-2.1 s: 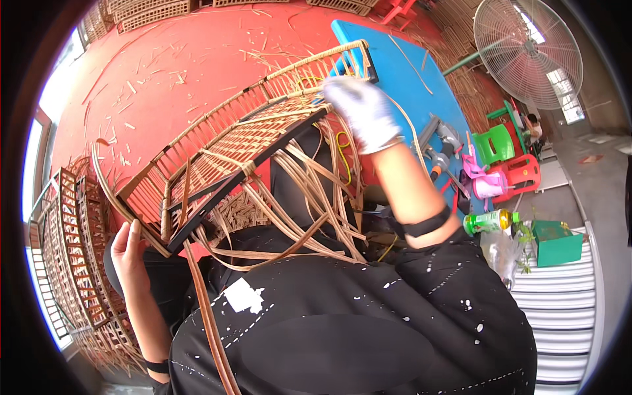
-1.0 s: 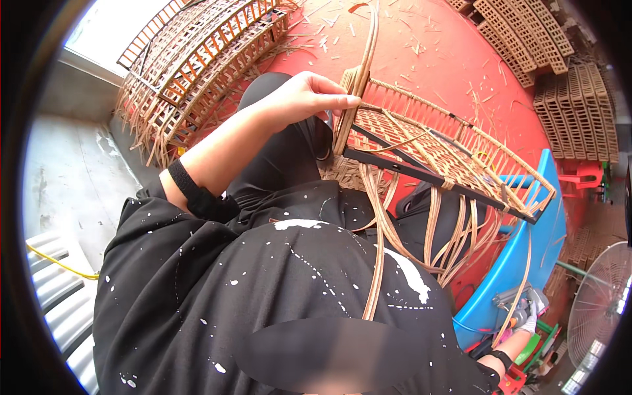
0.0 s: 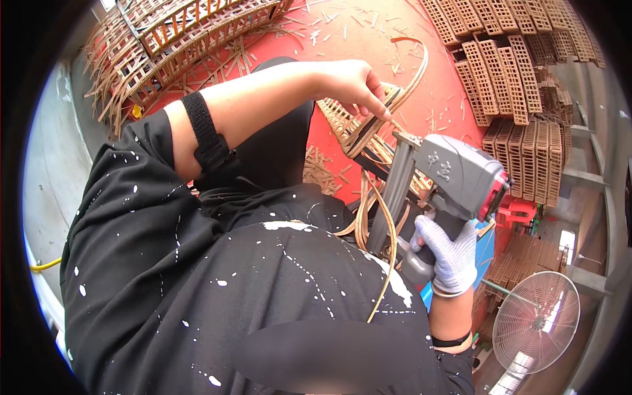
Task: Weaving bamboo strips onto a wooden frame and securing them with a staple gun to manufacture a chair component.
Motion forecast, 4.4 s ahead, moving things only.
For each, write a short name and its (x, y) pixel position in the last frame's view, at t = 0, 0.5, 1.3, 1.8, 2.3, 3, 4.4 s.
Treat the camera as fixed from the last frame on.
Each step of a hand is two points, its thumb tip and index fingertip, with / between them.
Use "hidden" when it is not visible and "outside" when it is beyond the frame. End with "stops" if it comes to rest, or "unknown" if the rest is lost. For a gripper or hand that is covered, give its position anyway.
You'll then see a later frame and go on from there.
woven bamboo chair panel with black frame: (387, 153) (373, 147) (372, 143) (371, 145) (408, 166) (411, 168) (417, 149)
gray pneumatic staple gun: (439, 188) (420, 175) (417, 175) (416, 175) (481, 226) (459, 290) (458, 289)
short curved bamboo strip: (421, 69) (424, 65) (421, 67) (420, 69) (415, 74) outside (287, 57)
left hand: (388, 119)/(372, 113) (390, 120)/(374, 113) (390, 121)/(373, 114) (389, 121)/(373, 114) (384, 111)/(380, 79) (324, 62)/(329, 63) (343, 115)/(355, 111)
right hand: (420, 221)/(430, 198) (403, 212)/(410, 202) (397, 214)/(409, 197) (395, 213)/(406, 192) (459, 245)/(462, 238) (457, 290)/(451, 281) (452, 314)/(451, 321)

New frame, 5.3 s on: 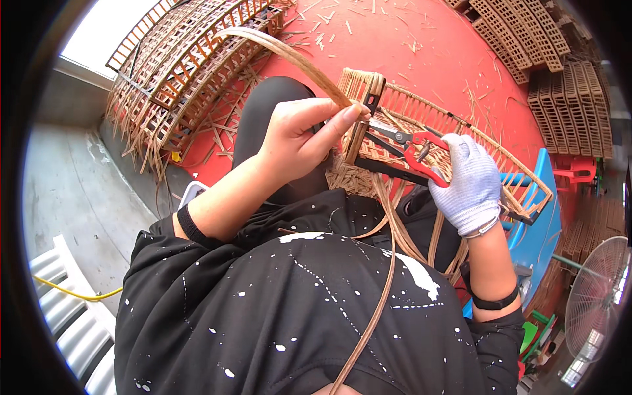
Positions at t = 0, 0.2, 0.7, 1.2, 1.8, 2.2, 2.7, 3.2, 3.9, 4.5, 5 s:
woven bamboo chair panel with black frame: (434, 150) (434, 149) (441, 148) (448, 162) (443, 161) (451, 161) (446, 159) (444, 159) (449, 163) (453, 152) (448, 151)
red-handled pruning shears: (415, 148) (420, 148) (485, 189) (528, 272) (510, 294) (498, 306) (485, 318) stops
short curved bamboo strip: (294, 59) (296, 56) (325, 69) (368, 73) (380, 83) (368, 60) (364, 59) (363, 54) (385, 69) (382, 59) (401, 69)
left hand: (349, 116)/(356, 113) (349, 100)/(358, 99) (344, 130)/(344, 133) (363, 138)/(364, 126) (362, 126)/(375, 115) (350, 119)/(361, 110) (347, 111)/(358, 104) (345, 110)/(357, 103) (356, 122)/(367, 112) (362, 125)/(379, 115) (375, 110)/(388, 101)
right hand: (439, 169)/(447, 139) (434, 172)/(444, 147) (463, 197)/(488, 179) (515, 267)/(531, 269) (495, 304)/(502, 314) (531, 253)/(527, 240) (371, 365)/(350, 344) (364, 386)/(347, 368) (425, 188)/(443, 173) (429, 192)/(453, 179) (436, 185)/(463, 175)

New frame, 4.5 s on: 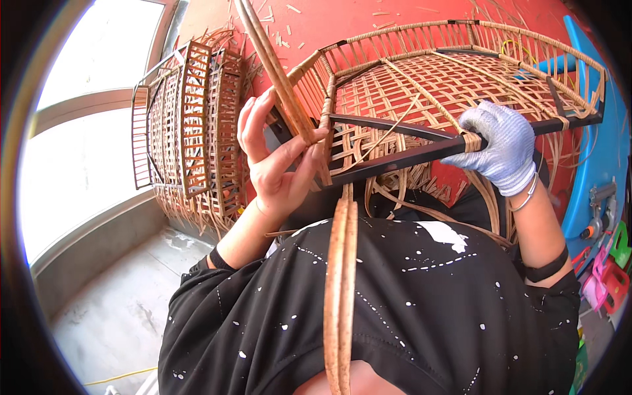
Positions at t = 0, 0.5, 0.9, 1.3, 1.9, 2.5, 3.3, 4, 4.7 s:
woven bamboo chair panel with black frame: (444, 99) (428, 110) (446, 106) (452, 132) (461, 121) (461, 103) (452, 110) (453, 114) (461, 117)
short curved bamboo strip: (276, 71) (294, 70) (284, 49) (288, 44) (283, 48) (262, 17) (282, 13) (279, 15) (271, 24)
left hand: (317, 146)/(319, 129) (311, 129)/(311, 113) (301, 101)/(299, 86) (306, 108)/(301, 95) (315, 112)/(306, 105) (296, 85)/(287, 80) (301, 78)/(295, 72) (307, 83)/(298, 75) (306, 99)/(298, 89)
right hand: (444, 160)/(469, 126) (447, 151)/(476, 118) (444, 125)/(464, 85) (371, 236)/(331, 234) (389, 169)/(365, 159) (378, 174)/(358, 162) (430, 251)/(386, 226) (343, 178)/(319, 138) (340, 182)/(315, 141)

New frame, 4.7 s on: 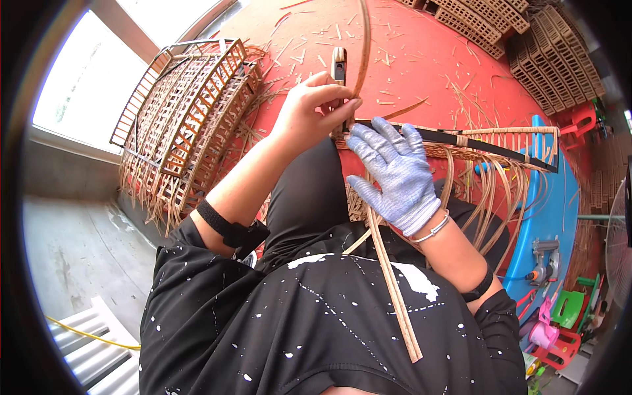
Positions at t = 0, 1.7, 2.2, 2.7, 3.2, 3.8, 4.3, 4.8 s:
woven bamboo chair panel with black frame: (454, 144) (448, 142) (442, 145) (447, 145) (436, 139) (385, 135) (382, 136) (382, 143)
gray pneumatic staple gun: (546, 260) (546, 260) (546, 260) (562, 261) (528, 159) (383, 116) (392, 116) (415, 124)
short curved bamboo strip: (365, 49) (304, 38) (325, 38) (369, 54) (380, 36) (387, 20) (377, 25) (378, 30)
left hand: (357, 107)/(353, 98) (298, 92)/(302, 86) (315, 100)/(316, 93) (356, 108)/(352, 100) (363, 102)/(358, 98) (369, 101)/(366, 94) stops
right hand: (353, 178)/(352, 136) (536, 301)/(533, 307) (550, 263)/(540, 263) (572, 251)/(570, 255) (581, 201)/(573, 173) (452, 174)/(456, 141) (437, 167)/(447, 155) (432, 166)/(440, 154)

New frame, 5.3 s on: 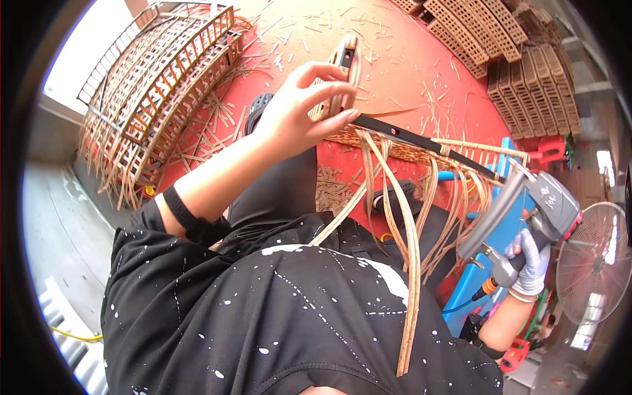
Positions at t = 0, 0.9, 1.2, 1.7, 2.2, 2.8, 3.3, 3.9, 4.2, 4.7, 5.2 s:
woven bamboo chair panel with black frame: (433, 150) (409, 141) (417, 141) (434, 142) (434, 149) (429, 150) (428, 149) (435, 151) (438, 149) (436, 151) (434, 144)
gray pneumatic staple gun: (528, 217) (496, 271) (499, 261) stops
short curved bamboo strip: (354, 71) (301, 70) hidden hidden hidden hidden hidden hidden hidden hidden hidden
left hand: (348, 115)/(355, 87) (289, 116)/(304, 97) (304, 119)/(314, 98) (323, 115)/(333, 93) (332, 112)/(336, 95) (335, 117)/(337, 102) (340, 121)/(342, 110) (334, 121)/(349, 111) (339, 117)/(354, 110) (360, 112)/(361, 107) (359, 109)/(364, 103)
right hand: (525, 231)/(525, 216) (497, 282)/(492, 282) (506, 279)/(512, 292) (399, 200)/(394, 156) (346, 163)/(358, 129) (336, 164)/(355, 125) (335, 163)/(355, 124) (340, 151)/(362, 124) (338, 148)/(340, 129) (340, 149)/(340, 135) (341, 160)/(327, 140)

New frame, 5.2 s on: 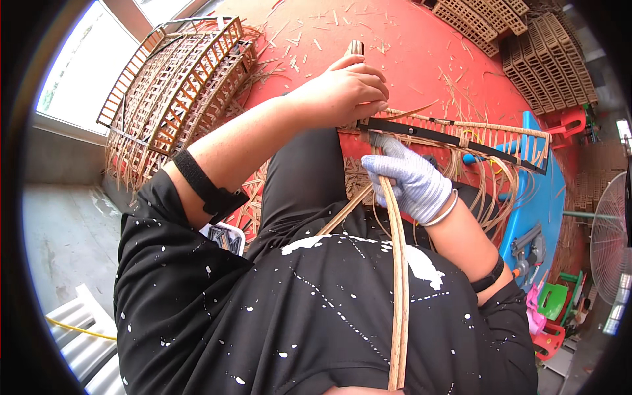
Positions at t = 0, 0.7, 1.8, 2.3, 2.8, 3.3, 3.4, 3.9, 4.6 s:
left hand: (378, 108)/(382, 100) (368, 172)/(389, 147) (379, 102)/(375, 140) (396, 53)/(383, 52) (380, 63)/(370, 57) (382, 66)/(373, 60) (383, 65)/(374, 55) (357, 121)/(367, 106) (357, 120)/(364, 105)
right hand: (364, 161)/(349, 141) (369, 245)/(361, 236) (367, 128)/(386, 117) (370, 126)/(382, 103) (375, 122)/(378, 101) (377, 122)/(378, 106) (377, 121)/(379, 105) (372, 121)/(375, 107) (363, 161)/(363, 145)

